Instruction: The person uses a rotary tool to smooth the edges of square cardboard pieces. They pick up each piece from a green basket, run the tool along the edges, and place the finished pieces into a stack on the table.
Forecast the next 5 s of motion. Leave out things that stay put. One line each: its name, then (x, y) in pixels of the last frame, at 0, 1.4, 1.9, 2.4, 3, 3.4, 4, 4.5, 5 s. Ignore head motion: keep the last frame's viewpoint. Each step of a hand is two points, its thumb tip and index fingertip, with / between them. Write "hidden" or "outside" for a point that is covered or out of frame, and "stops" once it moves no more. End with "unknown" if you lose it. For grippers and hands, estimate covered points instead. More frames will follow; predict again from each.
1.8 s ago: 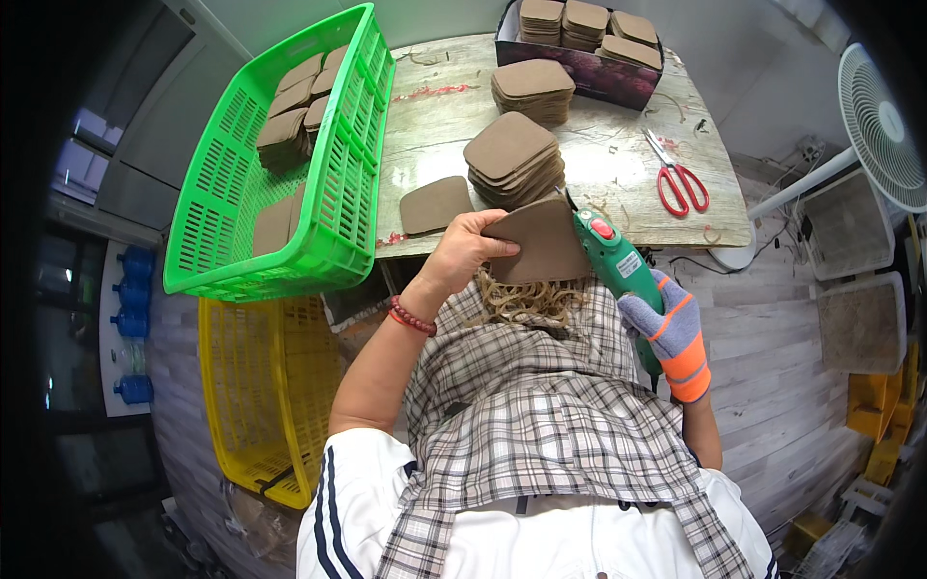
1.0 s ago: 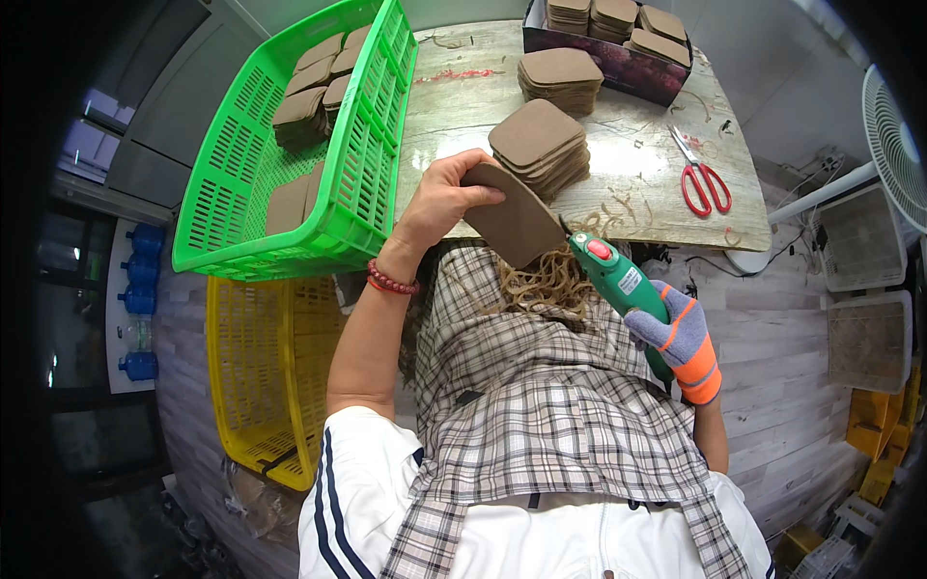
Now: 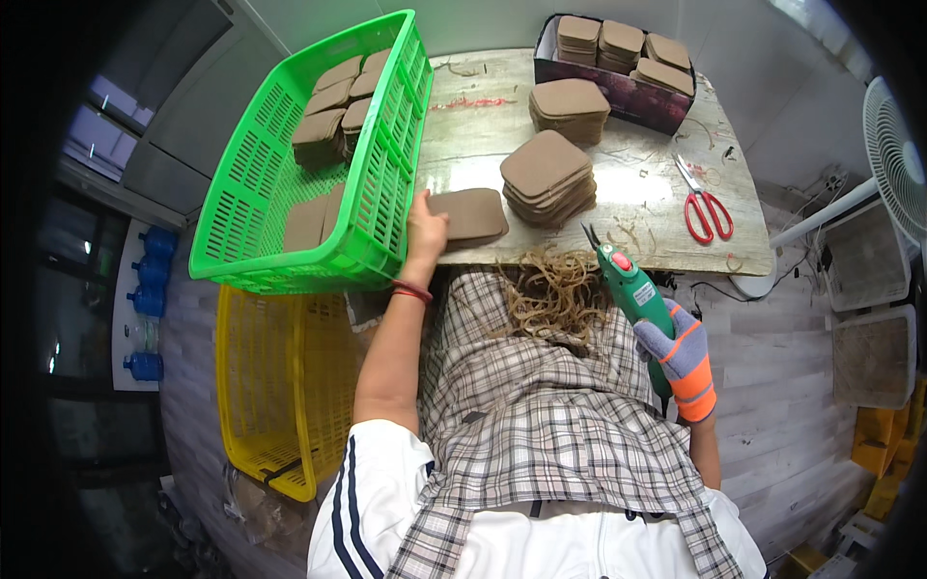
green electric cutter: (637, 295) (667, 280) (680, 281) (646, 297) (639, 301) (627, 310) (614, 313) (642, 297) (641, 291)
brown square piece: (545, 162) (595, 182) (601, 218) (562, 228) (536, 241) (530, 243) (546, 306) (473, 211) (469, 211)
left hand: (441, 212)/(426, 190) (596, 209)/(591, 192) (586, 240)/(585, 217) (538, 239)/(544, 217) (513, 234)/(513, 211) (509, 228)/(513, 211) (552, 298)/(568, 271) (455, 202)/(435, 179) (537, 180)/(518, 160)
right hand: (635, 328)/(640, 309) (656, 308)/(665, 292) (672, 311)/(675, 295) (646, 326)/(651, 307) (637, 330)/(640, 312) (629, 342)/(632, 319) (613, 345)/(618, 321) (640, 328)/(643, 309) (637, 317)/(642, 305)

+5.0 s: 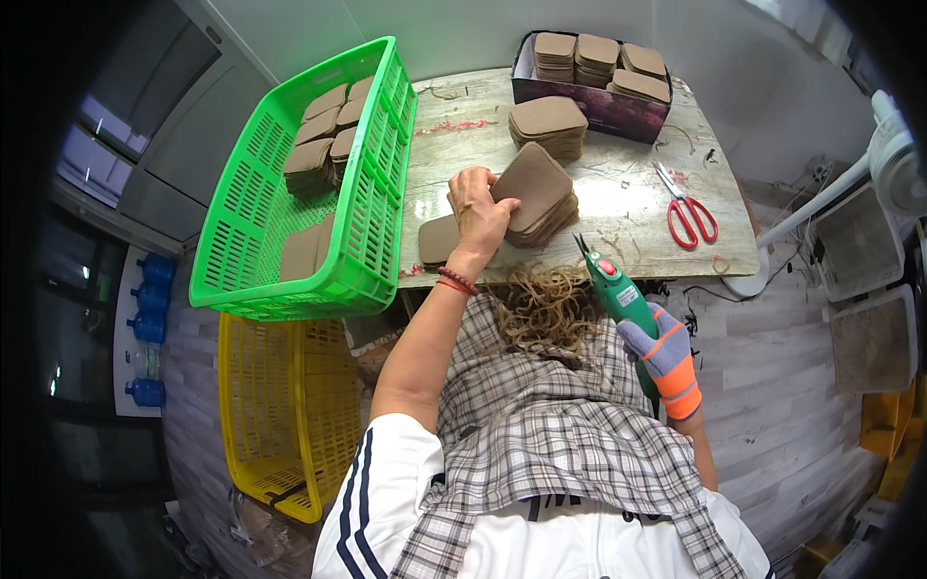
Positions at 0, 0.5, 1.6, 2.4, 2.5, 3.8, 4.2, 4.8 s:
green electric cutter: (624, 301) (637, 291) (634, 308) (619, 314) (614, 317) (623, 308) (623, 303) (641, 291)
brown square piece: (530, 185) (538, 181) (536, 239) (512, 269) (506, 265) (455, 238) stops
brown square piece: hidden (528, 193) (528, 193) (528, 193) (528, 193) (528, 193) (536, 187) (558, 178)
left hand: (516, 201)/(496, 183) (541, 202)/(531, 182) (514, 247)/(519, 222) (495, 257)/(491, 238) (491, 249)/(488, 231) (457, 220)/(434, 197) (530, 204)/(504, 187) (557, 201)/(549, 184)
right hand: (622, 327)/(627, 315) (631, 320)/(636, 305) (632, 337)/(635, 319) (619, 345)/(620, 327) (616, 348)/(618, 328) (622, 336)/(626, 319) (623, 328)/(628, 315) (634, 320)/(640, 304)

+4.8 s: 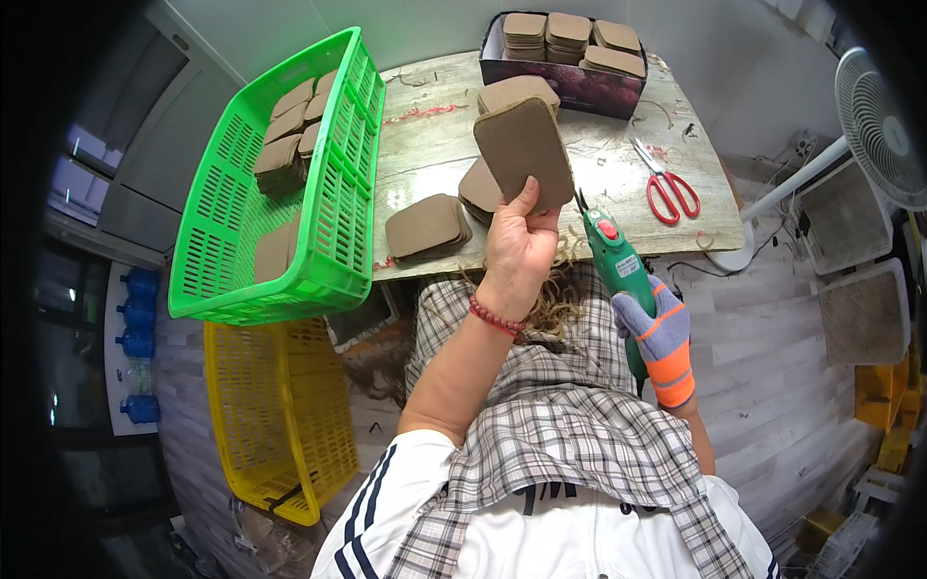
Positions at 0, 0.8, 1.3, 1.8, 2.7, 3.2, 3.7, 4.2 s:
green electric cutter: (621, 269) (638, 271) (608, 286) (590, 299) (598, 295) (603, 285) (609, 279) (622, 274)
brown square piece: (524, 155) (543, 213) (515, 253) (471, 252) (483, 270) (410, 230) stops
brown square piece: (482, 181) (482, 181) (482, 181) (482, 181) (482, 181) (482, 181) (511, 162) (525, 162)
left hand: (529, 181)/(520, 164) (528, 232)/(525, 208) (498, 262)/(505, 241) (460, 237)/(458, 219) (474, 247)/(480, 238) (477, 197)/(446, 174) (502, 174)/(489, 171) (524, 182)/(515, 165)
right hand: (616, 300)/(621, 283) (633, 298)/(638, 283) (605, 316)/(611, 294) (594, 331)/(597, 310) (597, 326)/(603, 302) (602, 316)/(609, 297) (606, 306)/(612, 292) (614, 304)/(622, 287)

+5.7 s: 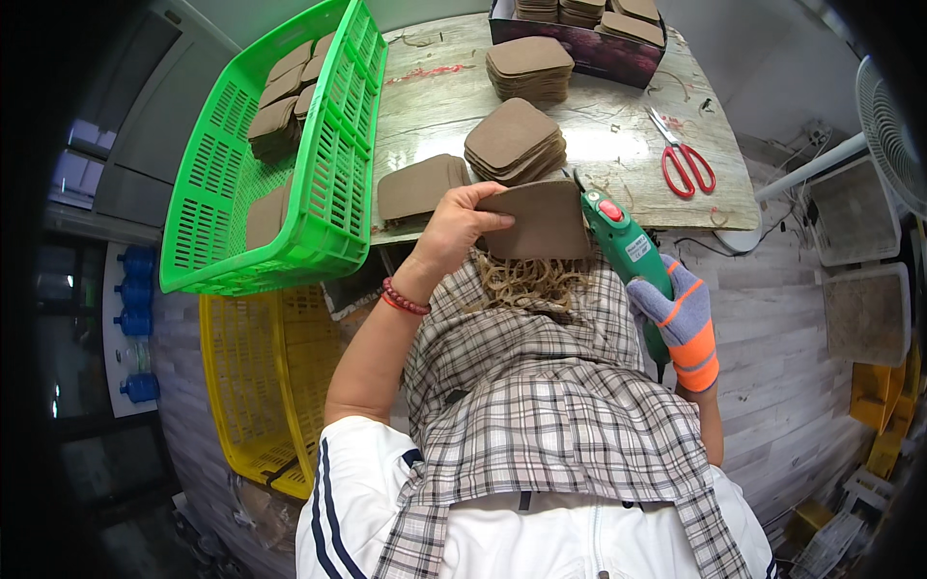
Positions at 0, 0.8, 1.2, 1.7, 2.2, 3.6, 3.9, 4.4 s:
green electric cutter: (632, 253) (601, 273) (590, 270) (628, 254) (625, 251) (658, 241) (634, 256) (622, 255)
brown square piece: (537, 220) (500, 221) (522, 271) (425, 177) stops
brown square piece: (510, 133) (510, 133) (510, 133) (510, 133) (529, 124) (585, 187) (536, 178) (530, 227)
left hand: (511, 222)/(519, 199) (498, 204)/(499, 187) (527, 254)/(541, 225) (405, 173)/(390, 150) (500, 147)/(484, 130) (561, 206)/(559, 180) (504, 192)/(511, 167) (505, 231)/(517, 210)
right hand: (628, 285)/(630, 266) (603, 307)/(608, 280) (594, 307)/(599, 275) (628, 287)/(631, 272) (623, 279)/(628, 263) (652, 270)/(653, 259) (632, 287)/(635, 268) (618, 289)/(624, 268)

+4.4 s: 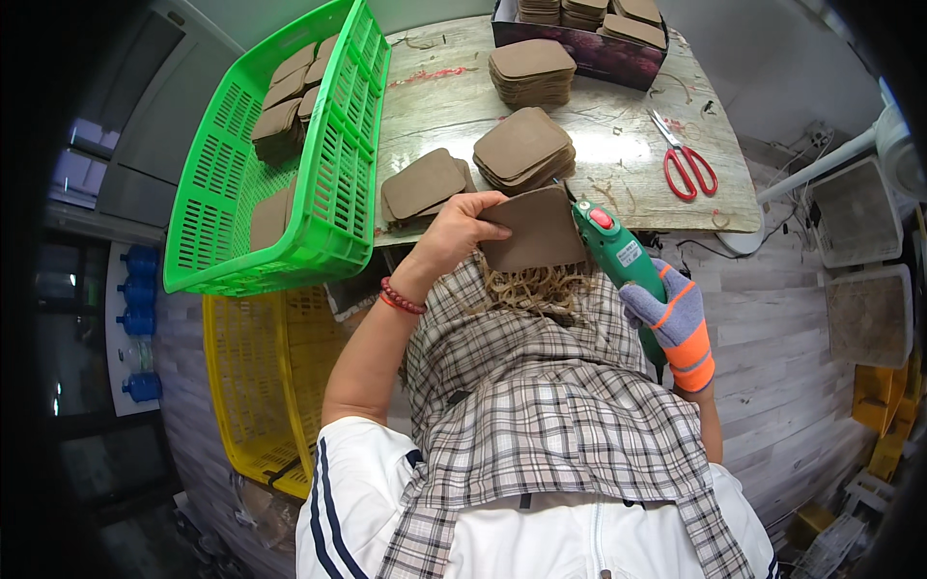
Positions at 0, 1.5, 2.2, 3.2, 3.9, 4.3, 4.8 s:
green electric cutter: (623, 258) (589, 283) (621, 260) (646, 247) (655, 249) (627, 262) (614, 267)
brown square piece: (532, 230) (511, 292) (417, 183) stops
brown square piece: (520, 143) (520, 143) (520, 143) (557, 131) (562, 186) (530, 210) (498, 214)
left hand: (507, 233)/(519, 213) (514, 267)/(533, 220) (510, 157)/(484, 130) (551, 151)/(546, 137) (543, 202)/(541, 178) (507, 216)/(516, 193) (479, 203)/(476, 186)
right hand: (620, 292)/(625, 271) (592, 316)/(600, 288) (619, 290)/(626, 273) (638, 274)/(642, 263) (652, 278)/(653, 266) (625, 293)/(629, 271) (616, 300)/(618, 279)

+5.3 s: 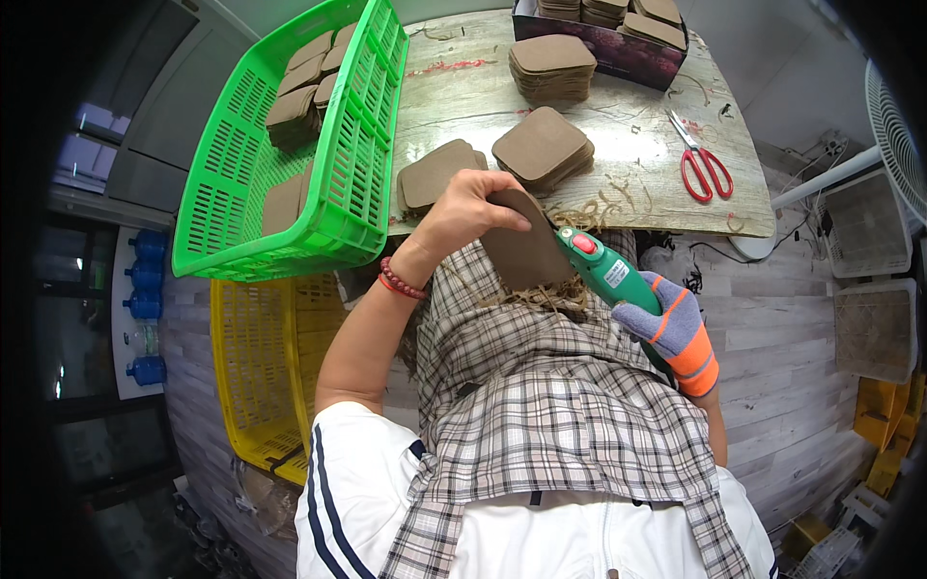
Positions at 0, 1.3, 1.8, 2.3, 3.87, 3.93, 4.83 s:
green electric cutter: (611, 276) (644, 254) (658, 241) (667, 242) (634, 256) (633, 256) (611, 273)
brown square piece: (526, 242) (439, 171) stops
brown square piece: (539, 143) (558, 136) (563, 116) (592, 142) (527, 211) (522, 210) (525, 238)
left hand: (525, 226)/(529, 209) (544, 155)/(517, 125) (558, 138)/(546, 121) (594, 168)/(581, 140) (508, 215)/(512, 191) (502, 209)/(502, 187) (526, 224)/(531, 208)
right hand: (615, 312)/(619, 285) (641, 283)/(647, 268) (653, 271)/(656, 266) (661, 270)/(662, 258) (634, 287)/(636, 271) (634, 288)/(635, 272) (614, 307)/(618, 281)

